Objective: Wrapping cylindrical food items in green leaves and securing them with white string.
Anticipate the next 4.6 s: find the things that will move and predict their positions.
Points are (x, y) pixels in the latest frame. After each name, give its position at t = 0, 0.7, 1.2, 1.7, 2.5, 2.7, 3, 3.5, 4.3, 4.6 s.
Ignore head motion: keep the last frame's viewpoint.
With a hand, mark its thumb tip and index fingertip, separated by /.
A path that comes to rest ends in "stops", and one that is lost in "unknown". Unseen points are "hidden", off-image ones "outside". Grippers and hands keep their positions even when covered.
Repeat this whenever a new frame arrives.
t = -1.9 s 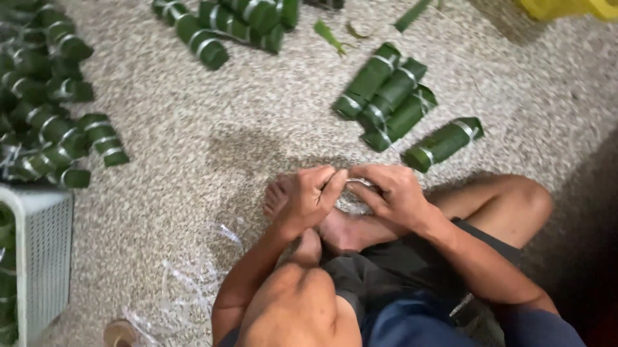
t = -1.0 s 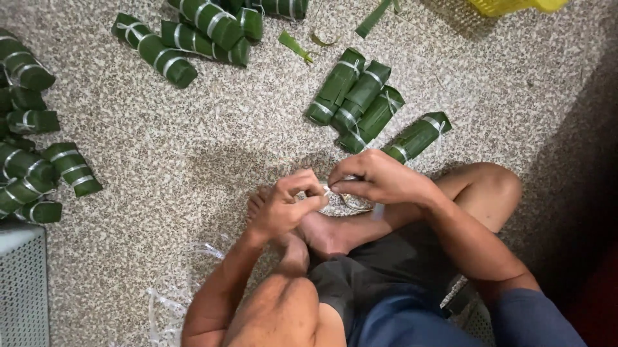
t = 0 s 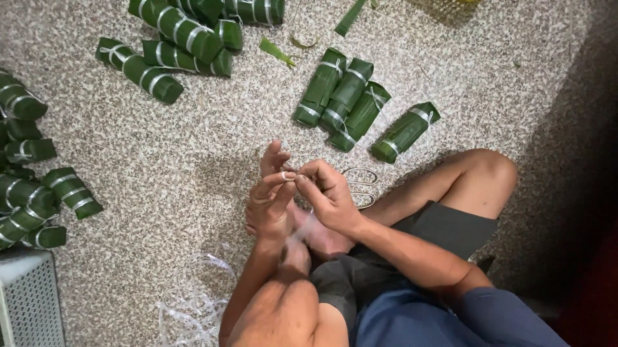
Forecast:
white plastic string: (294, 178) (312, 193) (314, 177) (317, 176) (317, 170) (317, 170) (316, 172) (328, 156) (347, 175) (346, 181)
left hand: (293, 182)/(294, 174) (308, 195)/(309, 190) (312, 179)/(315, 175) (320, 175)/(319, 169) (318, 170)/(315, 170) (318, 174)/(317, 171) (315, 172)/(313, 170) (317, 198)/(320, 184) (327, 190)/(329, 186) (300, 184)/(302, 183)
right hand: (300, 178)/(295, 179) (320, 203)/(320, 197) (319, 174)/(316, 176) (318, 173)/(320, 172) (319, 172)/(316, 172) (316, 173)/(316, 174) (316, 170)/(318, 173) (329, 151)/(328, 151) (361, 144)/(359, 147) (383, 181)/(388, 176)

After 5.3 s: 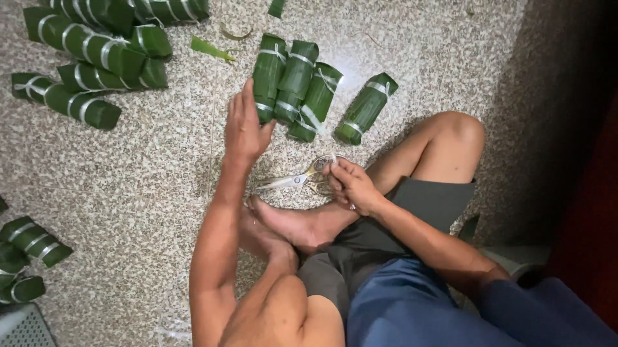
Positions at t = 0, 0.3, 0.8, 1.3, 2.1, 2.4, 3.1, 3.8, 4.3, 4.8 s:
green leaf-wrapped roll: (268, 78) (262, 117) (293, 162) (297, 181) (287, 183) (291, 187) (264, 167) (268, 186) (262, 148) (244, 171)
white plastic string: (331, 154) (332, 130) (297, 117) (285, 132) (297, 126) (276, 162) (296, 175) (235, 186) (248, 172) (206, 142)
left hand: (273, 120)/(249, 80) (269, 164)/(263, 122) (291, 204)/(261, 159) (286, 185)/(283, 180) (291, 187)/(288, 176) (297, 197)/(280, 166) (276, 177)/(259, 160) (270, 200)/(262, 179) (265, 168)/(244, 148) (216, 139)/(227, 144)
right hand: (333, 162)/(326, 169) (341, 142)/(326, 149) (309, 173)/(284, 140) (302, 169)/(289, 160) (312, 140)/(301, 150) (310, 176)/(302, 175) (313, 187)/(317, 188) (276, 169)/(276, 169) (267, 164)/(267, 157) (258, 183)/(265, 168)

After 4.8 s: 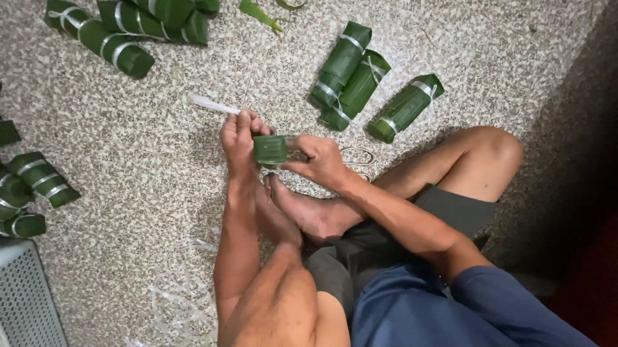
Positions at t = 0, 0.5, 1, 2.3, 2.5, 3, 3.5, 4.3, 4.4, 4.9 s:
green leaf-wrapped roll: (270, 149) (263, 142) (263, 132) (266, 137) (266, 135) (261, 138) (265, 137) (267, 136) stops
white plastic string: (232, 111) (216, 114) (254, 123) (247, 127) (252, 124) (264, 138) (254, 133) (258, 131) (262, 127) (266, 124)
left hand: (242, 110)/(253, 117) (226, 109)/(238, 116) (241, 119)/(240, 121) (258, 123)/(266, 126) (256, 125)/(261, 123) (258, 133)/(256, 137) (257, 128)/(257, 129) (259, 126)/(256, 131) (258, 125)/(255, 130) (262, 123)/(261, 123)
right hand: (279, 164)/(289, 149) (274, 155)/(293, 158) (269, 115)/(281, 124) (262, 120)/(270, 118) (263, 126)/(270, 131) (263, 119)/(257, 119) (265, 132)/(269, 123) (272, 120)/(278, 138) (282, 117)/(287, 130) (276, 120)/(280, 130)

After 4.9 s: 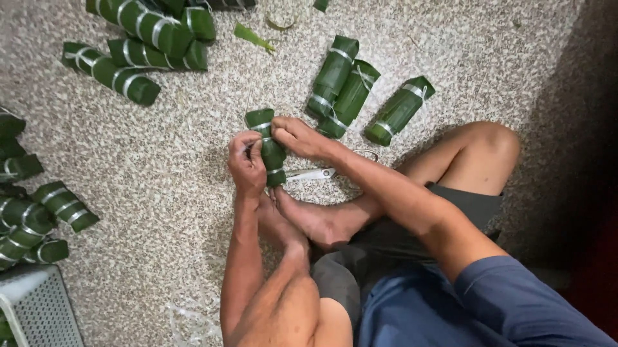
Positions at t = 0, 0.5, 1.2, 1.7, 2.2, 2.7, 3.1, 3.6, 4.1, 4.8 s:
left hand: (261, 138)/(259, 138) (266, 137)/(260, 137) (263, 139)/(262, 140) (263, 144)/(263, 136) (259, 143)/(260, 143) (264, 145)/(261, 142) (259, 145)/(260, 145) (264, 150)/(261, 146) (255, 152)/(256, 150) (260, 154)/(256, 152)
right hand: (273, 134)/(278, 143) (281, 126)/(285, 136) (267, 142)/(267, 139) (267, 143)/(273, 141) (266, 143)/(268, 141) (266, 139)/(265, 141) (265, 144)/(264, 144) (266, 142)/(265, 143) (263, 146)/(264, 147) (264, 145)/(266, 148)

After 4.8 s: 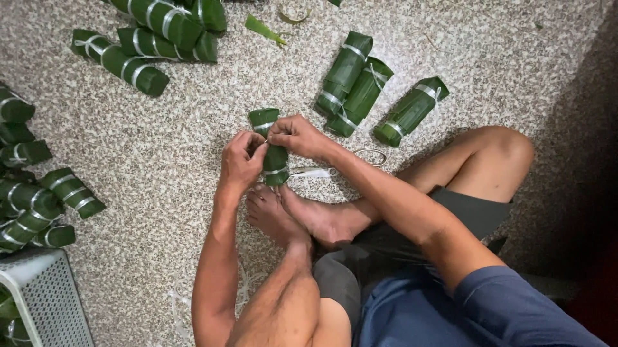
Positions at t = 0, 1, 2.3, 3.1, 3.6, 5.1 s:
left hand: (265, 148)/(262, 146) (267, 146)/(266, 144) (261, 135)/(265, 131) (273, 148)/(268, 137) (270, 138)/(268, 138) (271, 139)/(268, 144)
right hand: (270, 140)/(272, 143) (270, 139)/(269, 141) (270, 141)/(264, 140) (273, 139)/(267, 137) (300, 100)/(289, 90) (266, 143)/(268, 139)

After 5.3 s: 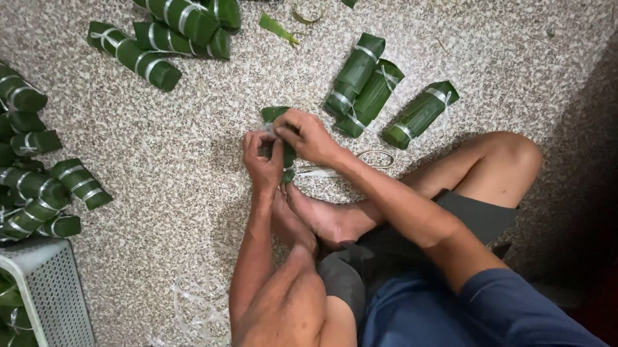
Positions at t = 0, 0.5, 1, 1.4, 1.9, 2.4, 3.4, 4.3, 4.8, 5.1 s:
white plastic string: (270, 130) (276, 126) (285, 131) (282, 131) (270, 129) (274, 132) (276, 134) stops
left hand: (281, 137)/(276, 141) (280, 136)/(276, 140) (268, 134)/(267, 137) (265, 133)/(267, 138) (282, 141)/(280, 145) (281, 135)/(278, 137) (274, 131)/(269, 131) (271, 126)/(251, 117) (269, 127)/(247, 119) (281, 126)/(259, 114)
right hand: (277, 133)/(277, 132) (276, 137)/(281, 135) (291, 118)/(288, 124) (291, 122)/(289, 132) (272, 132)/(269, 132) (284, 140)/(283, 129) (289, 135)/(288, 129) (302, 131)/(302, 139) (303, 124)/(305, 133) (285, 144)/(286, 133)

